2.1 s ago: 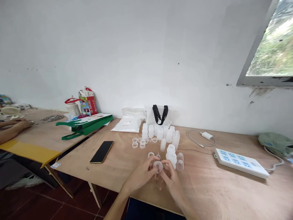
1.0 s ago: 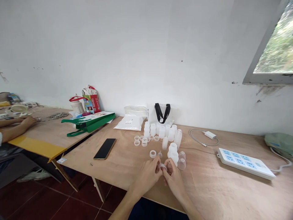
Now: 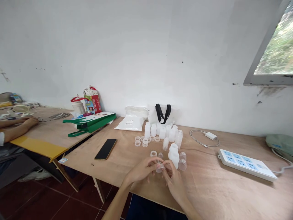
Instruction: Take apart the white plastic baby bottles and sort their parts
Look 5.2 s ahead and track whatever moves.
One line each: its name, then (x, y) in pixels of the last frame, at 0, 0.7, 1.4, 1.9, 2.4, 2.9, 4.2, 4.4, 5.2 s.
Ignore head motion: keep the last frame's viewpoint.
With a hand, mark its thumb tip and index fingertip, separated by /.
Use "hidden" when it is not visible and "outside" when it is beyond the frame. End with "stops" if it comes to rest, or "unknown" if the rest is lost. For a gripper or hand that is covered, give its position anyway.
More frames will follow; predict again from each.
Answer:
white screw ring with teat: (160, 167) (158, 163) (157, 158) (165, 158) (166, 158) (170, 156) (174, 163) (173, 161) (171, 161)
white baby bottle body: (174, 159) (173, 162) (172, 162) (164, 168) (165, 168) (164, 163) (162, 164) (161, 162) (159, 162)
left hand: (162, 166)/(165, 163) (157, 166)/(160, 152) (159, 161)/(158, 156) (167, 164)/(167, 156) (168, 167)/(164, 152) (168, 171)/(164, 158) (168, 171)/(167, 158) (167, 170)/(167, 156) (166, 171)/(165, 155)

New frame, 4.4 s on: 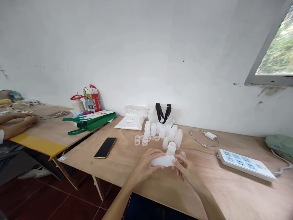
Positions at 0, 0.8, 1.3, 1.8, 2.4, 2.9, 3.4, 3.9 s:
white screw ring with teat: (172, 161) (170, 160) (166, 150) (169, 156) (171, 161) (171, 162) (171, 164) (174, 163)
white baby bottle body: (161, 161) (159, 161) (155, 154) (157, 158) (159, 161) (160, 163) (159, 162) (162, 163)
left hand: (166, 169)/(167, 155) (165, 170)/(164, 154) (160, 159)/(156, 149) (161, 163)/(159, 153) (164, 168)/(162, 157) (164, 170)/(160, 160) (164, 169)/(158, 159) (168, 169)/(162, 160)
right hand: (173, 162)/(170, 156) (171, 164)/(169, 154) (182, 154)/(180, 154) (180, 163)/(178, 161) (180, 163)/(177, 155) (179, 167)/(179, 161) (178, 169)/(180, 164) (182, 168)/(181, 162)

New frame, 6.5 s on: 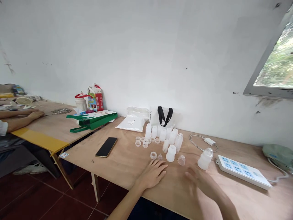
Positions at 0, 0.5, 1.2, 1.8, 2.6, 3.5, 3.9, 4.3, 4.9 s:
white screw ring: (153, 155) (153, 155) (153, 155) (153, 155) (159, 163) (160, 162) (157, 161) (161, 159) (168, 166)
clear silicone teat: (160, 156) (160, 156) (160, 156) (160, 156) (163, 167) (163, 170) (162, 169) (164, 168) (167, 169)
left hand: (167, 173)/(170, 167) (166, 173)/(170, 167) (165, 172)/(169, 167) (157, 163)/(164, 158) (162, 167)/(167, 167) (160, 167)/(166, 165) (159, 163)/(162, 160) (161, 158)/(164, 157) (168, 164)/(171, 162)
right hand: (184, 172)/(183, 173) (173, 174)/(167, 168) (173, 175)/(166, 168) (172, 174)/(166, 169) (170, 175)/(163, 168) (167, 174)/(163, 173) (165, 174)/(161, 172) (168, 171)/(162, 167) (169, 166)/(172, 169)

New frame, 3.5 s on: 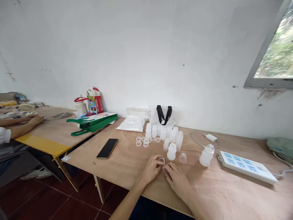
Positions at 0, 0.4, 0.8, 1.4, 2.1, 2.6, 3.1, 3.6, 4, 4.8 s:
white screw ring: (161, 161) (158, 160) (162, 158) (168, 165) (170, 167) (172, 170) (172, 171) (172, 172) (171, 169) (167, 166)
clear silicone teat: (164, 169) (163, 169) (165, 167) (167, 168) (170, 168) (172, 170) (172, 171) (172, 173) (171, 170) (167, 167)
left hand: (162, 166)/(167, 164) (159, 163)/(163, 159) (161, 157)/(165, 156) (168, 163)/(172, 161) (171, 170)/(174, 166) (172, 172)/(176, 170) (170, 172)/(174, 172) (170, 176)/(174, 174) (169, 172)/(171, 174) (167, 167)/(167, 169)
right hand: (168, 173)/(164, 172) (166, 173)/(162, 171) (169, 170)/(163, 166) (170, 165)/(173, 167) (171, 169)/(176, 169) (173, 171)/(177, 171) (170, 171)/(175, 173) (173, 174)/(175, 173) (171, 169)/(173, 171) (168, 167)/(168, 168)

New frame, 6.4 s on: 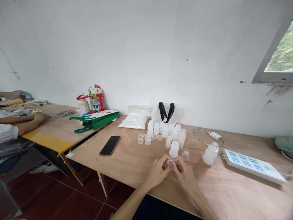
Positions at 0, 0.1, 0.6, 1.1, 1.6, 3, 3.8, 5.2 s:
white screw ring: (170, 164) (170, 165) (171, 165) (169, 159) (171, 160) (182, 152) (181, 166) (180, 163)
clear silicone teat: (170, 164) (170, 165) (171, 165) (169, 159) (171, 162) (183, 151) (185, 166) (184, 162)
white baby bottle body: (174, 150) (174, 150) (174, 150) (174, 150) (174, 150) (178, 158) (170, 166) (169, 163)
left hand: (173, 164)/(174, 165) (173, 164)/(174, 166) (173, 163)/(172, 166) (171, 160)/(173, 160) (172, 162)/(171, 151) (182, 161)/(180, 152) (176, 168)/(178, 160) (175, 168)/(175, 157)
right hand: (172, 162)/(171, 166) (171, 163)/(172, 168) (171, 163)/(171, 166) (172, 161)/(170, 160) (174, 160)/(169, 157) (188, 154)/(186, 150) (183, 157)/(186, 172) (182, 160)/(182, 167)

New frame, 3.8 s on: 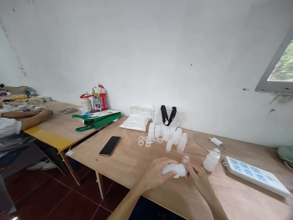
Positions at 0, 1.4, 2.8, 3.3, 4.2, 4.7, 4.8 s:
white screw ring: (182, 170) (181, 167) (173, 167) (168, 155) stops
clear silicone teat: (186, 171) (185, 167) (175, 164) (169, 152) stops
white baby bottle body: (171, 170) (170, 167) (169, 176) (167, 162) stops
left hand: (177, 173)/(179, 164) (176, 172)/(176, 162) (176, 182)/(176, 166) (168, 172)/(166, 157) (168, 172)/(167, 161) (168, 173)/(167, 159) (168, 174)/(165, 154)
right hand: (184, 162)/(186, 177) (184, 164)/(183, 172) (176, 166)/(173, 163) (175, 173)/(170, 168) (174, 173)/(169, 170) (187, 167)/(186, 156) (186, 168)/(185, 156)

